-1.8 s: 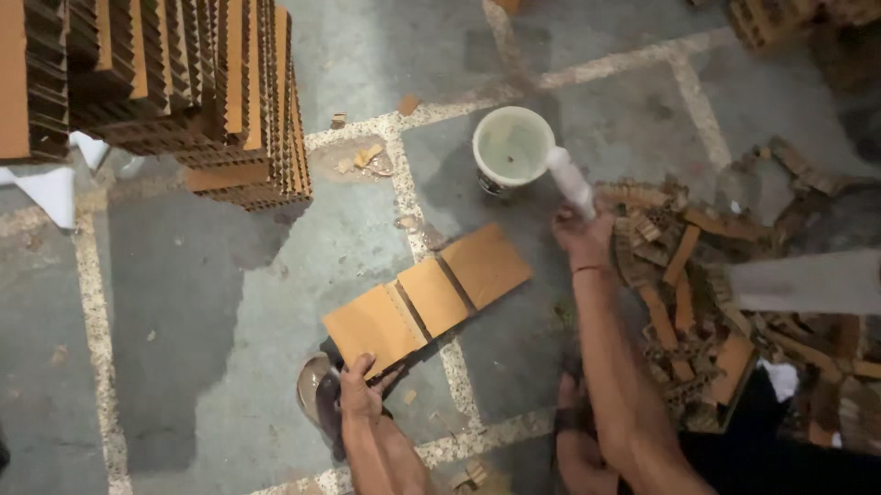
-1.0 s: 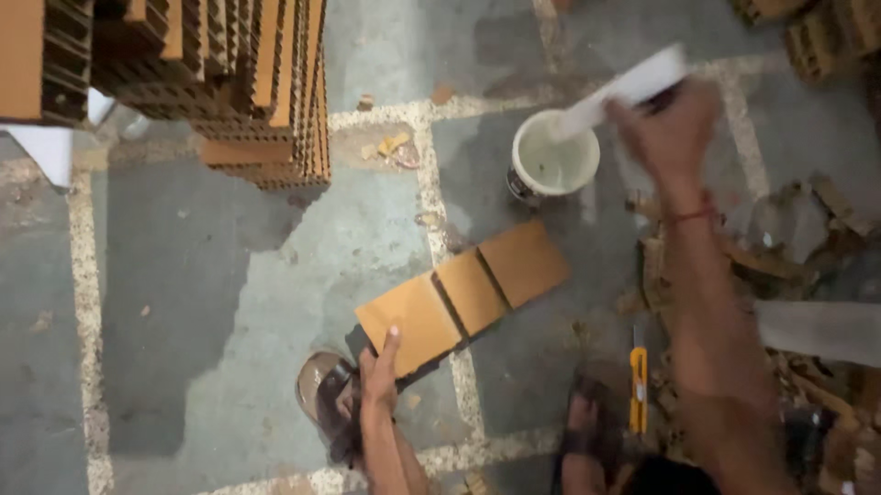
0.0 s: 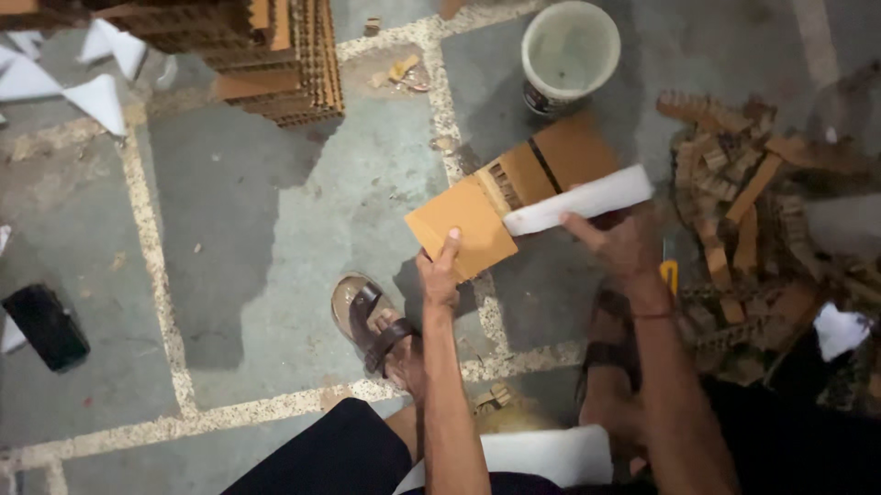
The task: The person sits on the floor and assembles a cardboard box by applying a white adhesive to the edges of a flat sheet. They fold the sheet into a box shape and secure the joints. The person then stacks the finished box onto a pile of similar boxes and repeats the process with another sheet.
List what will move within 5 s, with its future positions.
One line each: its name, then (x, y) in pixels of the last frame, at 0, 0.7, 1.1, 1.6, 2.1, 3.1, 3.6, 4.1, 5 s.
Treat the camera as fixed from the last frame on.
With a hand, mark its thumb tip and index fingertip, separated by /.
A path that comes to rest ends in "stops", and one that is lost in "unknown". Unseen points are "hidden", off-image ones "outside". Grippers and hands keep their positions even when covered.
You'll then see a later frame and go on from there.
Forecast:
scored brown honeycomb cardboard piece: (518, 186) (508, 213) (514, 189) (506, 184) (500, 213) (487, 197) (492, 200) (493, 191) (494, 192)
white foam glue applicator: (578, 201) (538, 152) (559, 206) (546, 192) (541, 149) (587, 35) outside (653, 113) (555, 142)
left hand: (452, 234)/(453, 225) (456, 239)/(453, 228) (449, 238)/(448, 229) (444, 239)/(440, 228) (442, 236)/(440, 226) (497, 231)/(466, 171) (498, 231)/(472, 176) (507, 234)/(473, 158) (506, 239)/(482, 169)
right hand: (566, 216)/(580, 192) (515, 169)/(533, 155) (543, 226)/(552, 198) (533, 215)/(543, 186) (519, 171)/(538, 154) (582, 54)/(584, 39) outside (629, 131)/(637, 120) (532, 151)/(550, 141)

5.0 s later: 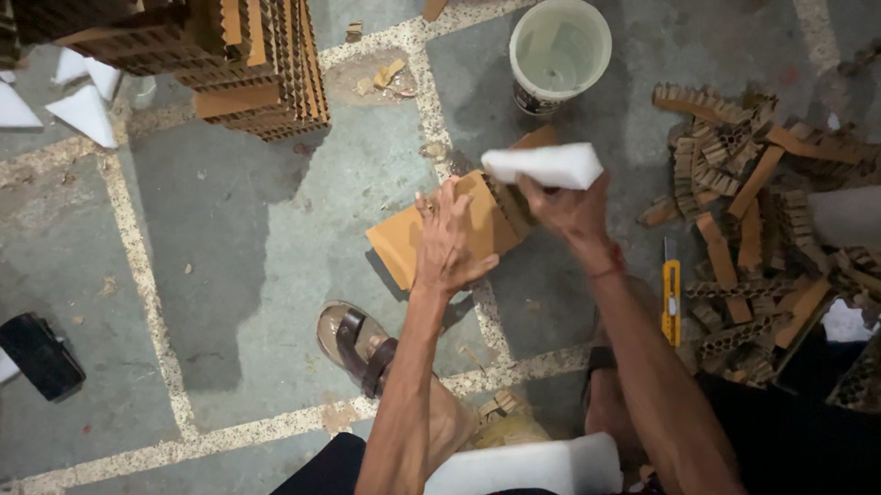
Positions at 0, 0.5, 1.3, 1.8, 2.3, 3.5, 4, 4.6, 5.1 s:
scored brown honeycomb cardboard piece: (482, 214) (481, 216) (478, 206) (485, 207) (478, 237) (468, 233) (469, 236) (469, 234) (469, 226)
white foam glue applicator: (544, 165) (554, 164) (585, 187) (598, 193) (576, 44) (564, 219) (527, 170) (551, 211) (502, 248)
left hand: (496, 262)/(468, 193) (499, 258)/(464, 195) (497, 250)/(452, 193) (502, 254)/(454, 193) (383, 241)/(335, 239) (419, 277)/(389, 277) (423, 279)/(396, 278) (425, 276)/(396, 275) (433, 276)/(406, 277)
right hand: (519, 174)/(538, 164) (533, 178)/(538, 168) (562, 211)/(573, 193) (578, 219)/(594, 198) (569, 77)/(597, 45) (540, 229)/(556, 216) (504, 181)/(518, 173) (538, 234)/(547, 210) (479, 264)/(491, 247)

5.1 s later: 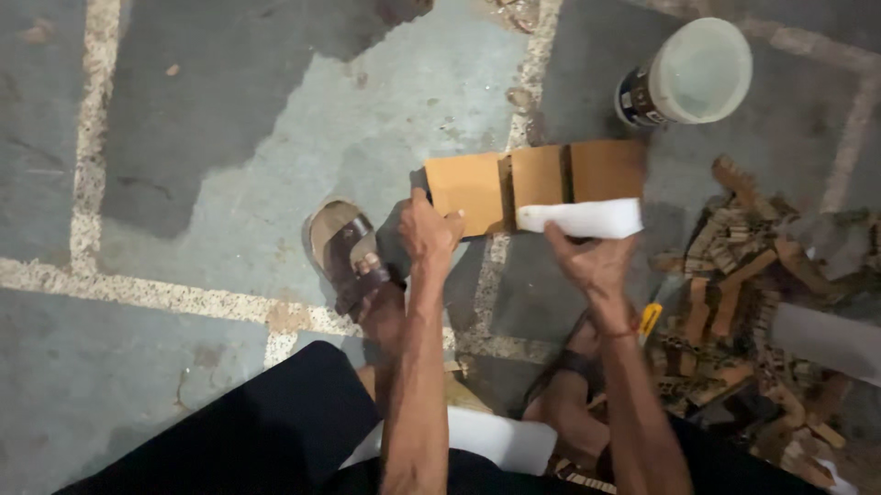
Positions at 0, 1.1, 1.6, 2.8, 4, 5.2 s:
white foam glue applicator: (581, 219) (521, 141) (541, 181) (524, 217) (536, 185) (716, 148)
right hand: (549, 224)/(565, 212) (504, 161)/(520, 161) (517, 193)/(530, 181) (500, 228)/(515, 224) (512, 205)/(527, 202) (718, 158)/(689, 152)

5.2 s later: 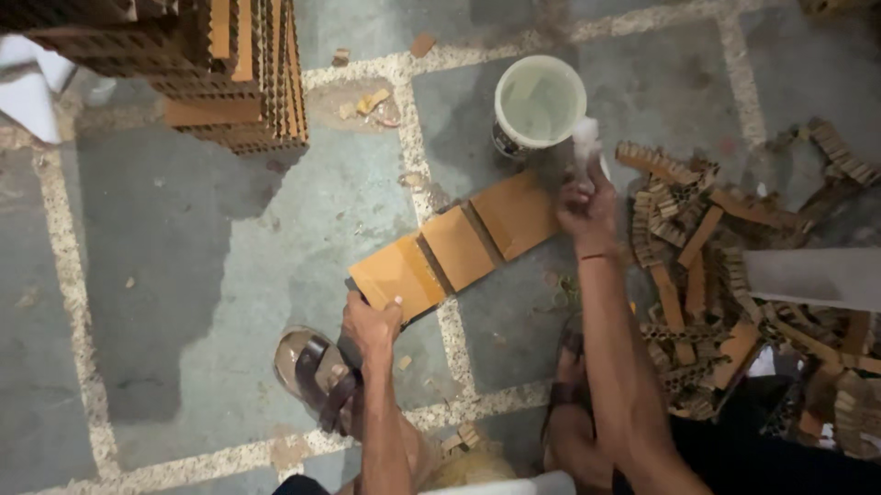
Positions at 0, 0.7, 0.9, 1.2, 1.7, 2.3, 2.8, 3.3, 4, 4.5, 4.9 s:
scored brown honeycomb cardboard piece: (457, 247) (437, 253) (435, 256) (434, 256) (432, 260) (434, 252) (435, 247) (433, 253) stops
left hand: (396, 299)/(364, 294) (401, 281)/(371, 271) (397, 282)/(367, 274) (398, 283)/(371, 276) (405, 286)/(385, 285) (422, 271)/(401, 271) (409, 266)/(400, 267) (421, 275)/(396, 270) (413, 277)/(403, 273) stops
right hand: (600, 155)/(574, 161) (488, 255)/(513, 245) (480, 255)/(494, 229) (477, 256)/(492, 229) (467, 269)/(484, 244) (465, 267)/(482, 243) stops

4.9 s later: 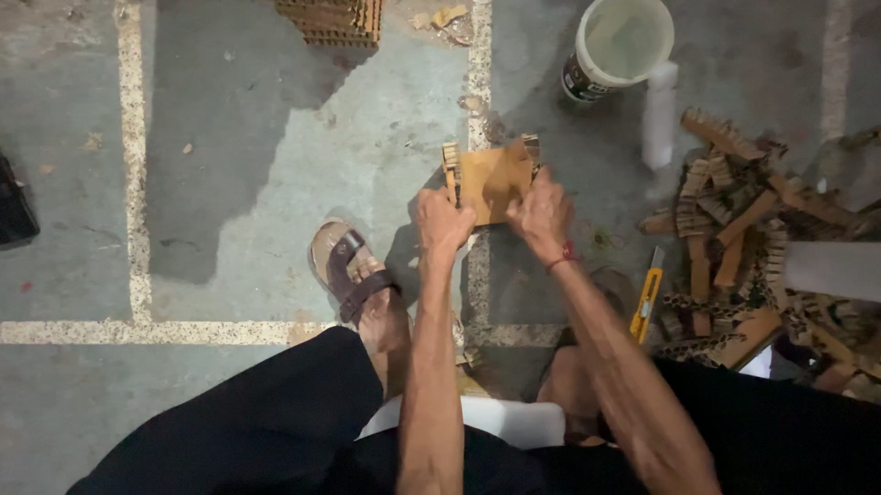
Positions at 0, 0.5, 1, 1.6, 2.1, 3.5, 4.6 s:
scored brown honeycomb cardboard piece: (489, 183) (486, 182) (517, 144) (511, 158) stops
left hand: (466, 197)/(458, 196) (465, 194)/(456, 198) (468, 200)/(461, 166) (495, 179)/(470, 180) (490, 181)/(473, 185) (544, 192)/(442, 167) (542, 193)/(437, 168)
right hand: (515, 198)/(536, 181) (515, 196)/(534, 180) (527, 204)/(543, 183) (523, 234)/(532, 215) (532, 216)/(532, 223) (527, 236)/(547, 202) (619, 247)/(633, 254)

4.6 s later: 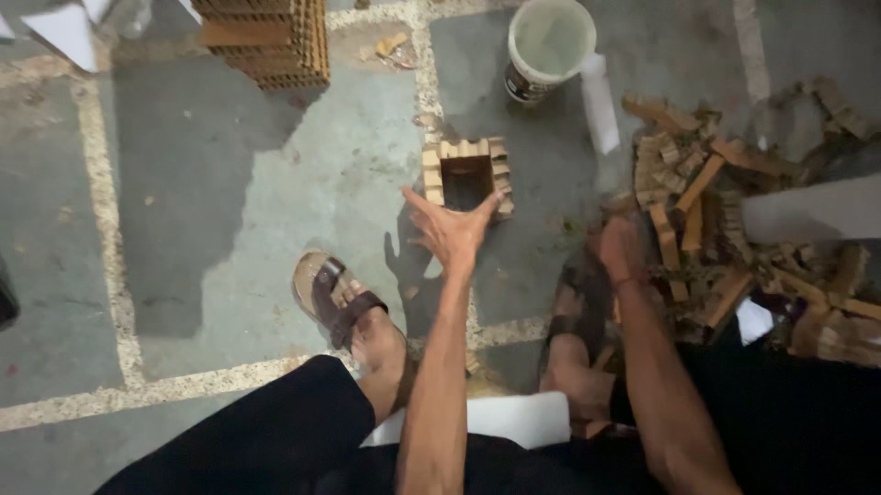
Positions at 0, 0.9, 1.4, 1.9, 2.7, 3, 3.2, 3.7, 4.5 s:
scored brown honeycomb cardboard piece: (467, 168) (463, 170) (472, 164) (474, 159) (471, 167) (472, 166) (475, 169) (477, 170) (484, 157)
thin pink rubber band: hidden (572, 205) (512, 178) (481, 189) (479, 214) (475, 212) (480, 212) (483, 220) (488, 207)
left hand: (500, 194)/(399, 189) (496, 197)/(395, 193) (504, 183)/(459, 162) (413, 204)/(428, 193) (428, 217)/(429, 159) (428, 205)/(432, 198) (443, 232)/(430, 207) (455, 246)/(450, 217) (471, 178)/(405, 162)
right hand: (592, 234)/(608, 238) (576, 187)/(575, 192) (519, 173)/(517, 173) (541, 170)/(533, 167) (509, 210)/(493, 147) (505, 211)/(496, 152) (508, 213)/(496, 158) (511, 217)/(497, 157) (512, 209)/(497, 169)

